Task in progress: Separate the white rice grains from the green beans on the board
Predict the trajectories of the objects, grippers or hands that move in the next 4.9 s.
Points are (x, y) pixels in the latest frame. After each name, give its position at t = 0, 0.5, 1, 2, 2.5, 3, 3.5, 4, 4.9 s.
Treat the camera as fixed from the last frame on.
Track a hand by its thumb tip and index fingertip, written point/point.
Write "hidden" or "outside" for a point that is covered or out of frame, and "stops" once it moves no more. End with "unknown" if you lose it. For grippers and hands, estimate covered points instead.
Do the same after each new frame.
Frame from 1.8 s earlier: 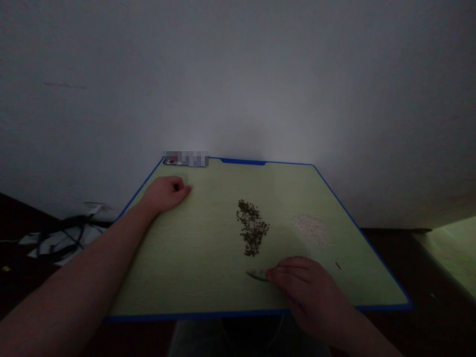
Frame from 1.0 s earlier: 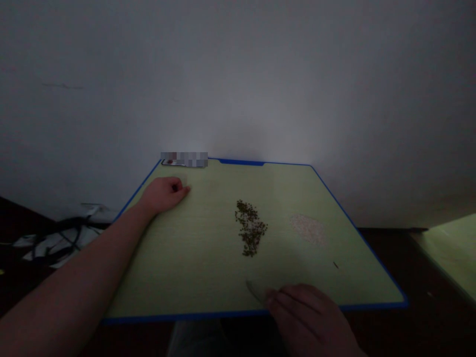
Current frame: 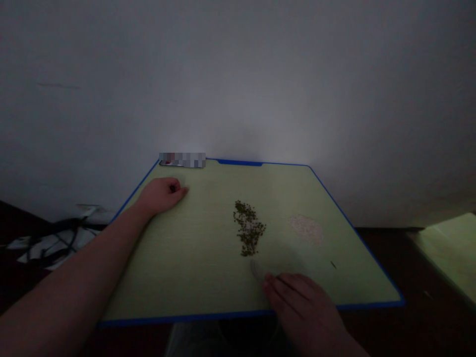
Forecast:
small metal knife: (260, 273) (287, 248) (286, 236) (285, 225) (281, 237) (279, 241) (264, 274) (266, 286) (279, 258)
green bean: hidden (261, 251) (261, 251) (261, 251) (261, 251) (261, 250) (258, 301) hidden hidden
right hand: (282, 296)/(265, 287) (301, 266)/(289, 256) (297, 251)/(286, 242) (292, 237)/(282, 229) (295, 248)/(281, 243) (292, 246)/(281, 242) (281, 277)/(267, 277) (281, 287)/(268, 288) (294, 272)/(280, 266)

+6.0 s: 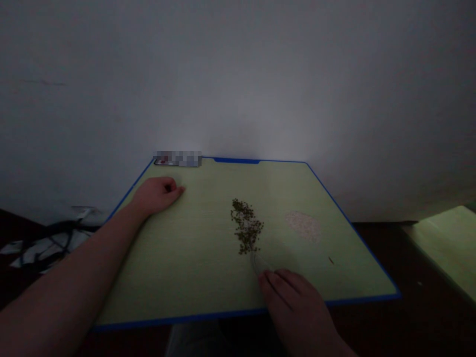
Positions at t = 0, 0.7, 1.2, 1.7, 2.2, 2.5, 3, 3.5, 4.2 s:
small metal knife: (257, 266) (277, 244) (281, 260) (278, 259) (281, 249) (278, 241) (274, 244) (274, 251) (273, 260)
right hand: (279, 291)/(257, 280) (291, 255)/(279, 250) (301, 270)/(286, 267) (294, 267)/(280, 263) (295, 256)/(282, 254) (293, 249)/(280, 247) (289, 251)/(275, 249) (291, 258)/(276, 257) (290, 265)/(276, 264)

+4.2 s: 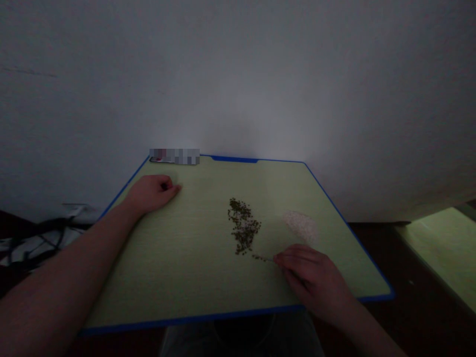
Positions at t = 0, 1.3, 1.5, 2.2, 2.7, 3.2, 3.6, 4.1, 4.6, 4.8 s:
small metal knife: (269, 260) (275, 256) (267, 262) (266, 260) (259, 266) (261, 266) (280, 239) (280, 241) (277, 247) (277, 249)
green bean: hidden hidden hidden hidden hidden (264, 227) (264, 227) (264, 241) (262, 247) (261, 248)
right hand: (286, 265)/(272, 264) (291, 265)/(277, 262) (285, 269)/(270, 266) (284, 268)/(269, 265) (279, 277)/(261, 270) (282, 277)/(265, 271) (294, 248)/(283, 244) (294, 247)/(283, 245) (293, 253)/(280, 251) (294, 255)/(282, 255)

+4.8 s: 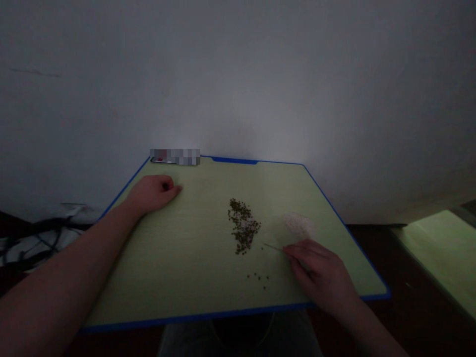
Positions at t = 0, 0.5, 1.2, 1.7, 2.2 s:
small metal knife: (277, 249) (277, 263) (277, 245) (265, 248) (263, 243)
green bean: (262, 248) (262, 258) (260, 264) stops
right hand: (294, 255)/(282, 254) (295, 271)/(282, 268) (290, 260)/(278, 252) (280, 263)/(267, 256) (280, 259)/(266, 252)

